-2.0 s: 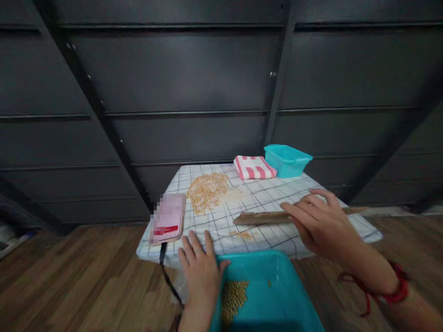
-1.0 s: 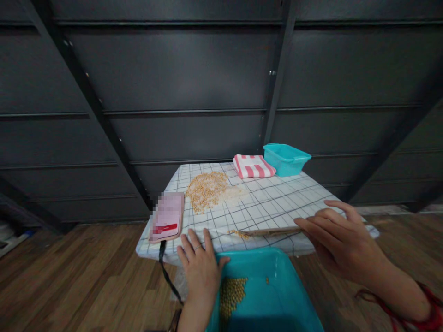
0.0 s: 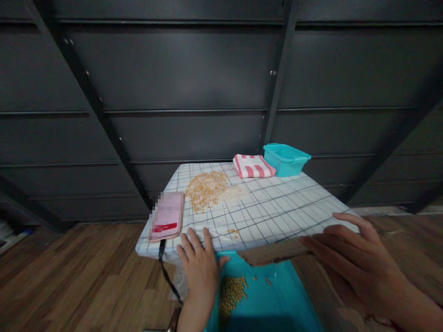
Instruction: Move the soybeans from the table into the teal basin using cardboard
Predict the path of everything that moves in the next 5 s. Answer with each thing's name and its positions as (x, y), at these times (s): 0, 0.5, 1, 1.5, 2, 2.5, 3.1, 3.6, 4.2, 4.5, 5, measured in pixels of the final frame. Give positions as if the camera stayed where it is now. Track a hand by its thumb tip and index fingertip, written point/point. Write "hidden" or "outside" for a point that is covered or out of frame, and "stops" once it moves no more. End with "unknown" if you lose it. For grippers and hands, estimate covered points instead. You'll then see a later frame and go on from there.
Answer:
brown cardboard piece: (296, 248) (278, 214) (280, 222) (290, 242) (292, 204) (278, 184) (281, 188) (280, 192) (278, 195) (280, 195) (278, 203)
yellow soybeans: (234, 232) (234, 232) (235, 235) (242, 269) (206, 190) stops
right hand: (322, 252)/(301, 245) (284, 214)/(269, 210) (295, 225)/(275, 221) (314, 246)/(293, 238) (309, 203)/(295, 198) (282, 182)/(270, 177) (286, 187)/(273, 179) (286, 189)/(274, 183) (286, 194)/(273, 188) (288, 195)/(275, 189) (287, 204)/(270, 200)

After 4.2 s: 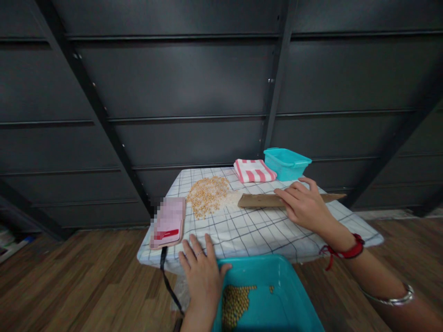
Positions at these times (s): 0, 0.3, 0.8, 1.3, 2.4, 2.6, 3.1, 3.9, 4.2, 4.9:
brown cardboard piece: (280, 200) (281, 201) (279, 209) (272, 215) (279, 193) (270, 193) (267, 194) (271, 198) (271, 202) (274, 207)
right hand: (287, 199)/(274, 194) (290, 201)/(276, 195) (288, 210)/(271, 205) (283, 215)/(267, 212) (286, 193)/(272, 187) (274, 192)/(262, 187) (271, 192)/(258, 188) (276, 196)/(263, 193) (280, 200)/(265, 197) (284, 207)/(268, 203)

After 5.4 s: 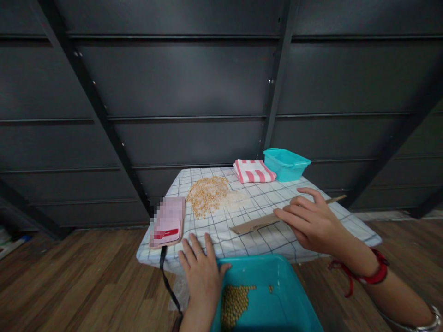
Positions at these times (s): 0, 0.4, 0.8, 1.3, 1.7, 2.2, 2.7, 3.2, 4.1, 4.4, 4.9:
brown cardboard piece: (277, 218) (279, 218) (280, 221) (286, 224) (286, 225) (288, 234) (277, 219) (272, 223) (263, 200) (250, 207) (220, 201)
right hand: (294, 217)/(275, 216) (297, 219)/(278, 217) (296, 222)/(280, 220) (306, 227)/(287, 223) (305, 226)/(286, 223) (311, 233)/(292, 231) (289, 221)/(274, 218) (288, 227)/(270, 224) (274, 199)/(261, 198) (261, 211)/(246, 207) (229, 202)/(213, 200)

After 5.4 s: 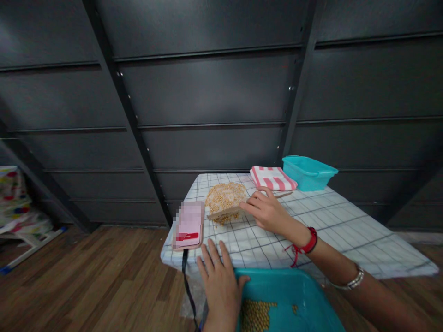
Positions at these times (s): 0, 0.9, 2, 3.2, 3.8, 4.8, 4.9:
brown cardboard piece: (244, 208) (249, 213) (251, 212) (257, 204) (262, 206) (273, 221) (275, 221)
yellow soybeans: (226, 218) (232, 227) (238, 232) (232, 232) (233, 227) (237, 232) (238, 232)
right hand: (255, 208)/(240, 206) (267, 212)/(251, 211) (267, 206)/(251, 209) (276, 199)/(263, 200) (277, 205)/(262, 203) (289, 219)/(274, 219) (292, 219)/(276, 219)

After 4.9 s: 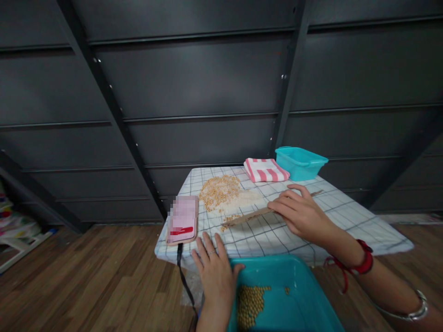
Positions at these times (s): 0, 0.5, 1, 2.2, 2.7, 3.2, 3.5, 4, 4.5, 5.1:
brown cardboard piece: (267, 211) (264, 212) (261, 210) (266, 217) (263, 214) (270, 222) (272, 216) (271, 221) (281, 222) (288, 226)
yellow soybeans: (230, 224) (231, 225) (231, 225) (244, 230) (236, 228) (246, 235) (237, 230) (249, 237) (233, 233) (232, 233)
right hand: (282, 208)/(267, 209) (279, 211)/(263, 211) (276, 211)/(258, 209) (284, 215)/(268, 217) (281, 214)/(263, 214) (291, 220)/(274, 224) (291, 214)/(274, 217) (291, 223)/(274, 226) (303, 219)/(287, 224) (308, 224)/(294, 230)

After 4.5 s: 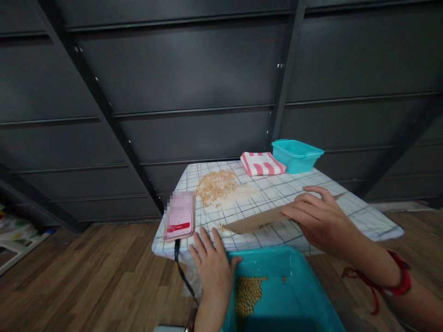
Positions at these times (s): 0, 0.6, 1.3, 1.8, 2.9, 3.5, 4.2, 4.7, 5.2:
brown cardboard piece: (276, 215) (282, 219) (291, 215) (295, 220) (301, 226) (301, 227) (302, 230) (309, 244) (303, 229)
right hand: (297, 211)/(282, 217) (302, 216)/(288, 223) (312, 215)/(293, 220) (319, 222)/(300, 224) (329, 226)/(308, 228) (327, 228)/(308, 231) (330, 230)/(308, 233) (347, 243)/(318, 250) (328, 229)/(308, 230)

